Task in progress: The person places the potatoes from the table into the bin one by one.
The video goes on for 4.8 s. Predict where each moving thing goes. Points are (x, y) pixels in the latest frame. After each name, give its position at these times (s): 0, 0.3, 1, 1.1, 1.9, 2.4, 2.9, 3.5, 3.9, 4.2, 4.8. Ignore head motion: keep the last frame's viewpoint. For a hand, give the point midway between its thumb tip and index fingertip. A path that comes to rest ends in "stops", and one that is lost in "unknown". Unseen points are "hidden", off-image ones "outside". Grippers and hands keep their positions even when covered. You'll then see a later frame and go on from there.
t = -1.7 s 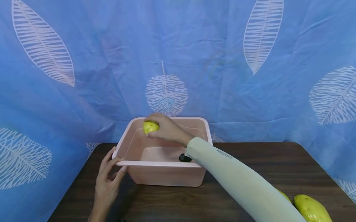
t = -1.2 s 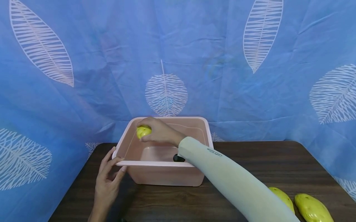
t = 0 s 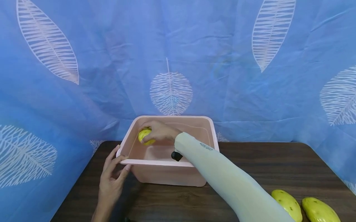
yellow potato: (146, 137) (147, 138) (147, 143) (147, 143) (161, 158) stops
right hand: (143, 136) (144, 137) (144, 143) (145, 144) (145, 144) (145, 142) (147, 137) (149, 135) (155, 132) (166, 130) (199, 130)

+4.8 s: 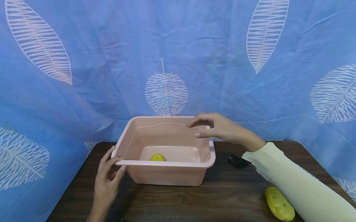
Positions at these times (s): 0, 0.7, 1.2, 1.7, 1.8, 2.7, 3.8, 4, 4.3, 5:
right hand: (195, 131) (243, 148) (259, 161) unknown

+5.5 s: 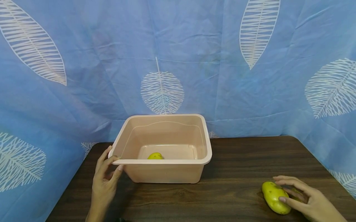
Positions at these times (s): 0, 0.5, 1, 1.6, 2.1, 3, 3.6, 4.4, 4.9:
yellow potato: (276, 197) (276, 197) (276, 198) (275, 197) (275, 198) (276, 197) (276, 195) (276, 190) (273, 187)
right hand: (281, 188) (278, 194) (273, 196) (271, 196) (271, 196) (273, 193) (273, 191) (275, 186) (273, 184)

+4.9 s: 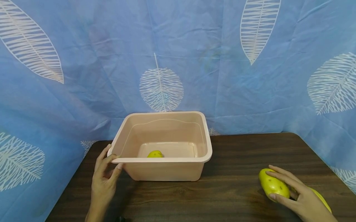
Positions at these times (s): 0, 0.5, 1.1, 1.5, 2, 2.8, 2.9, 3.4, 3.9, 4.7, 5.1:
yellow potato: (274, 184) (270, 178) (264, 171) (263, 166) (256, 153) (247, 143) (246, 141) (236, 133) (224, 126) (209, 116) (203, 113)
right hand: (274, 181) (269, 176) (263, 171) (261, 166) (255, 153) (247, 143) (245, 142) (235, 133) (223, 126) (208, 115) (201, 111)

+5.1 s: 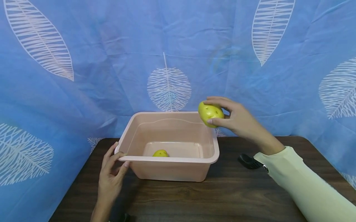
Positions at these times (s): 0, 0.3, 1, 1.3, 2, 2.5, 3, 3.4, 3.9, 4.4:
yellow potato: (211, 114) (204, 112) (185, 110) (180, 111) (169, 118) (166, 121) (166, 126) (167, 129) (168, 134) (167, 137)
right hand: (209, 112) (202, 110) (184, 108) (179, 108) (168, 116) (165, 119) (163, 125) (164, 129) (165, 134) (165, 136)

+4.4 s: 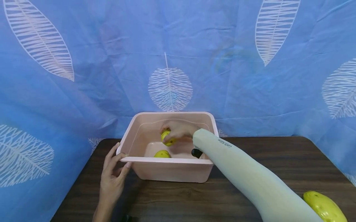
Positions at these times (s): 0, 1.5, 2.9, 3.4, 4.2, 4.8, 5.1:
yellow potato: (169, 138) (155, 142) stops
right hand: (166, 137) (162, 133) (170, 134) (184, 136) (226, 142) (256, 155) (267, 161)

